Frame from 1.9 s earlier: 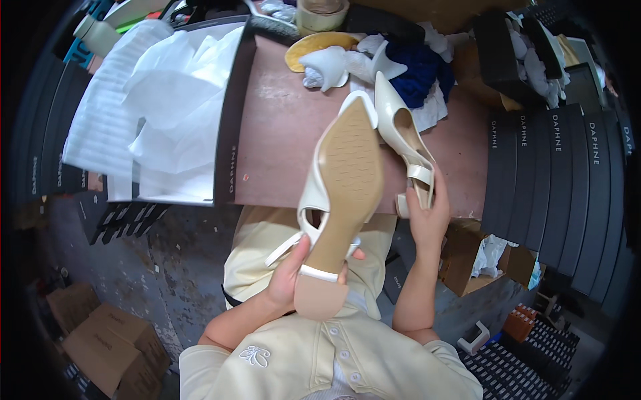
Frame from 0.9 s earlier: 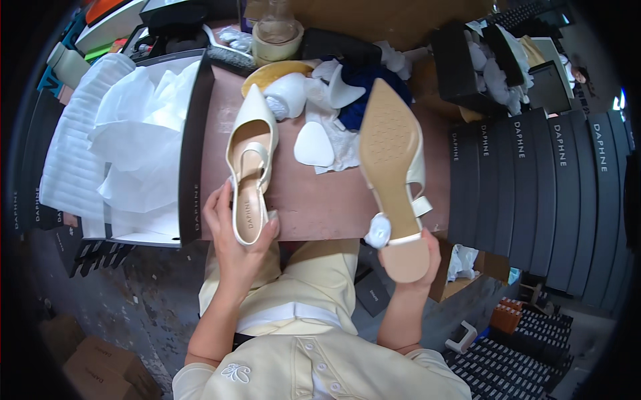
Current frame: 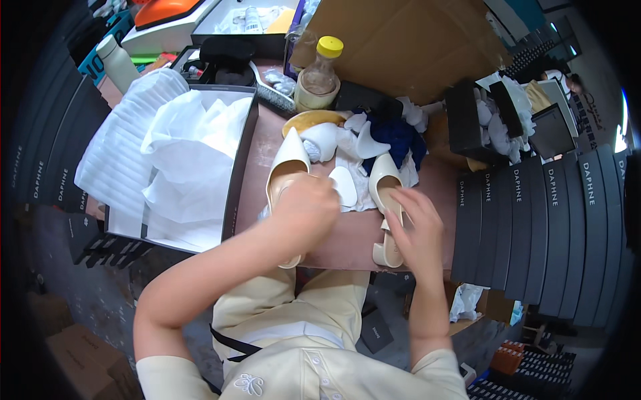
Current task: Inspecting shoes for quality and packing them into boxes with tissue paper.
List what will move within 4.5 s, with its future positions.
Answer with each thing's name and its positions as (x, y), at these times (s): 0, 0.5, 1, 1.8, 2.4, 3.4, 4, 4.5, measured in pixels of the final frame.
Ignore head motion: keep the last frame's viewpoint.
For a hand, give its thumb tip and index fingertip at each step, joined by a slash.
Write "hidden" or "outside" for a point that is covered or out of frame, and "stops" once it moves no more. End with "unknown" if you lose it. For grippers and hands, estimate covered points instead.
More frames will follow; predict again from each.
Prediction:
flat white foam pad: (344, 186) (341, 181) (339, 199) (295, 179) (289, 179) hidden hidden hidden
white pointed toe shaper: (371, 142) (368, 143) (376, 143) (376, 143) (373, 142) (287, 171) hidden hidden
crumpled tissue wad: (312, 151) (312, 151) (312, 151) (312, 151) (312, 151) hidden (295, 177) (286, 176)
left hand: (316, 218)/(321, 207) (342, 207)/(340, 197) (332, 192)/(342, 165) (320, 250)/(316, 222) (317, 256)/(312, 222) (316, 241)/(297, 201) (325, 239)/(304, 204) (321, 242)/(303, 205)
right hand: (389, 219)/(395, 197) (378, 146)/(389, 138) (375, 222)/(379, 205) (315, 194)/(314, 189) (372, 148)/(386, 140) (302, 169)/(299, 160) (297, 177)/(302, 157) (284, 189)/(296, 178)

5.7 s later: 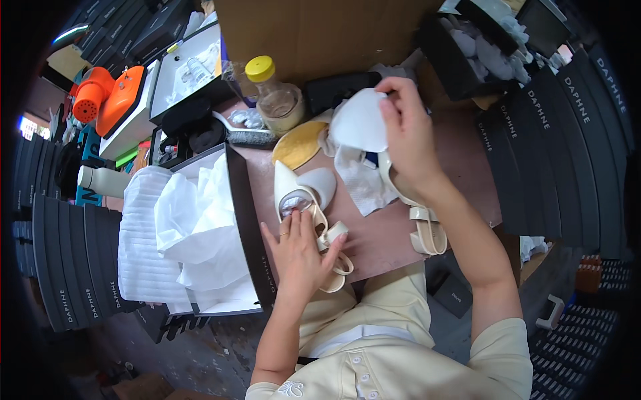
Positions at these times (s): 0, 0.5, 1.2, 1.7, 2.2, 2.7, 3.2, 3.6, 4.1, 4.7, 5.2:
cream slingback shoe: (418, 205) (408, 184) (407, 180) (406, 182) (406, 186) (404, 181) (405, 183) (405, 189) (408, 194) (406, 190) (410, 188)
flat white foam pad: (361, 122) (404, 178) (379, 186) (381, 197) (396, 177) (400, 175) (400, 175) hidden hidden hidden hidden
white pointed toe shaper: (319, 186) (319, 186) (319, 186) (319, 186) (319, 186) (307, 185) (326, 188) (396, 176) (398, 171) hidden hidden
left hand: (336, 236)/(307, 214) (445, 243)/(422, 203) (443, 243)/(433, 206) (440, 238)/(431, 203) (448, 244)/(431, 213) (436, 247)/(437, 222) (436, 248)/(436, 215) (433, 252)/(430, 214) (435, 251)/(431, 214) (435, 251)/(431, 214) (436, 257)/(427, 215)
right hand: (382, 106)/(377, 96) (414, 185)/(411, 177) (351, 195)/(359, 180) (353, 213)/(350, 194) (408, 194)/(399, 184) (322, 193)/(325, 177) (347, 186)/(335, 177) (404, 178)/(402, 172) (364, 126)/(360, 108) (407, 183)/(405, 169) (396, 153)/(399, 131)

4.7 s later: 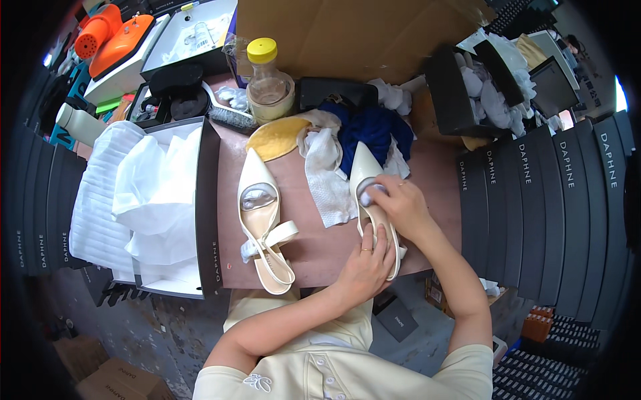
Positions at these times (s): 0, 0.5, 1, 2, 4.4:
white fabric shoe bag: (155, 215) (155, 215) (145, 251) (300, 272) (273, 194)
left hand: (388, 274)/(392, 238) (389, 280)/(389, 238) (153, 251)/(91, 175) (270, 296)/(251, 276) (270, 302)/(259, 234)
right hand: (376, 202)/(377, 188) (372, 170)/(381, 149) (150, 230)/(151, 218) (358, 276)/(363, 270) (247, 282)/(245, 251)

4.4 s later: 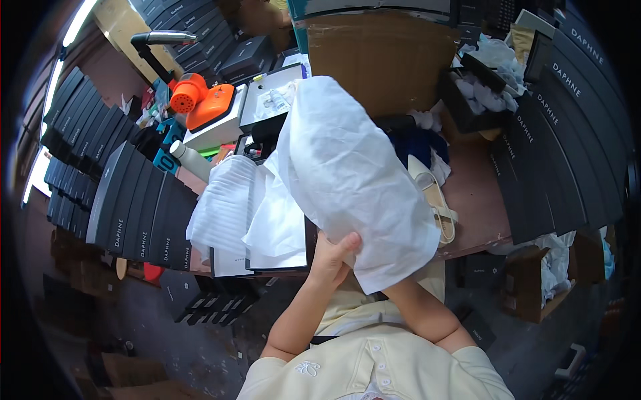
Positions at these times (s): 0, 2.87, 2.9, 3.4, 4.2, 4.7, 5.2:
cream slingback shoe: (432, 200) (440, 245) (438, 256) (400, 253) (398, 205) hidden hidden
white fabric shoe bag: (356, 185) (269, 214) stops
white fabric shoe bag: (277, 222) (361, 209) (367, 212) (396, 234) (418, 203) (392, 183) (369, 218)
left hand: (358, 234)/(349, 208) (331, 187)/(331, 184) (343, 186)/(341, 185) (407, 280)/(430, 258) (364, 201)/(376, 211) (375, 122)/(392, 138) (312, 155)/(328, 151)
right hand: (343, 235)/(341, 214) (464, 280)/(456, 256) (470, 296)/(456, 271) (403, 291)/(403, 270) (401, 229)/(417, 210) (435, 206)/(472, 136) (384, 235)/(398, 193)

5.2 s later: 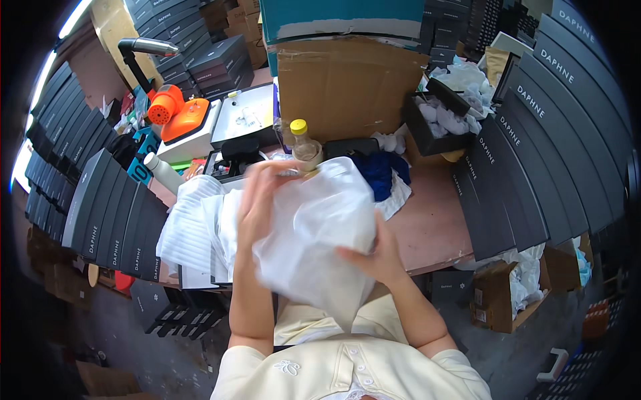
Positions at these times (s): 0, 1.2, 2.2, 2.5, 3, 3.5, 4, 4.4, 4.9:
white fabric shoe bag: (319, 238) (320, 308) (238, 192) (238, 192) (238, 192) hidden hidden hidden hidden
ribbed white foam sheet: (188, 225) (262, 212) (252, 221) (238, 236) (235, 233) (235, 233) hidden hidden hidden
dark grey shoebox base: (232, 240) (232, 240) (232, 240) (232, 240) (232, 240) (232, 240) (243, 237) (268, 243) (449, 233)
dark grey shoebox lid with white logo: (196, 275) (196, 275) (196, 275) (197, 237) (178, 239) (251, 226) (239, 227) (266, 238) (457, 225)
left hand: (269, 178)/(284, 175) (281, 235)/(283, 221) (258, 245)/(258, 226) (201, 256)/(193, 242) (169, 275)/(176, 286) (204, 272)/(200, 263) (212, 225)/(222, 224) (229, 241)/(252, 234) (437, 220)/(426, 209)
right hand: (338, 253)/(352, 214) (324, 278)/(302, 279) (307, 161)/(303, 146) (220, 235)/(219, 210) (259, 260)/(261, 235) (275, 218)/(284, 201) (249, 216)/(267, 202) (278, 218)/(290, 198) (463, 285)/(472, 274)

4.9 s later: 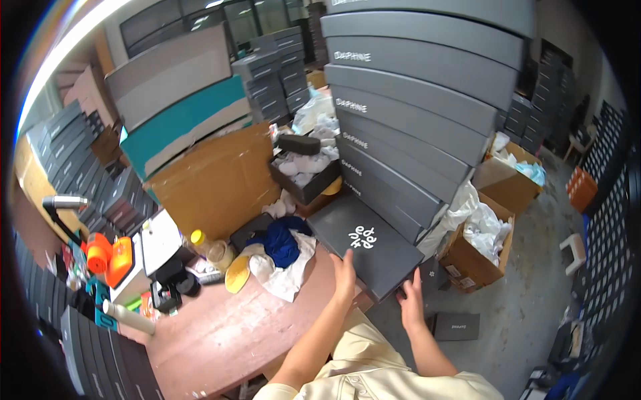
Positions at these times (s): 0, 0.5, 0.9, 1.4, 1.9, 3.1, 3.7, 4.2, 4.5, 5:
closed grey Daphne shoebox: (80, 355) (80, 355) (81, 358) (187, 349) (212, 345) (238, 331) stops
blue cloth: (279, 240) (279, 240) (279, 240) (279, 240) (282, 243) (242, 214) (272, 278) (252, 273) stops
white wiping cloth: (283, 275) (283, 275) (283, 275) (283, 275) (283, 275) (283, 275) (270, 222) (295, 173) stops
left hand: (347, 249)/(337, 244) (120, 392)/outside (97, 389)/(101, 396) (223, 380)/(223, 394) (259, 384)/(255, 388) (271, 304)/(259, 287) (252, 229)/(253, 221) (239, 282)/(229, 261) (206, 352)/(199, 345) (223, 363)/(223, 356)
right hand: (406, 283)/(413, 268) (321, 307)/(317, 290) (284, 334)/(276, 328) (317, 327)/(312, 322) (284, 236)/(284, 227) (292, 167)/(289, 165) (294, 264)/(300, 253) (300, 170)/(302, 165) (293, 182)/(298, 169) (263, 269)/(256, 261)

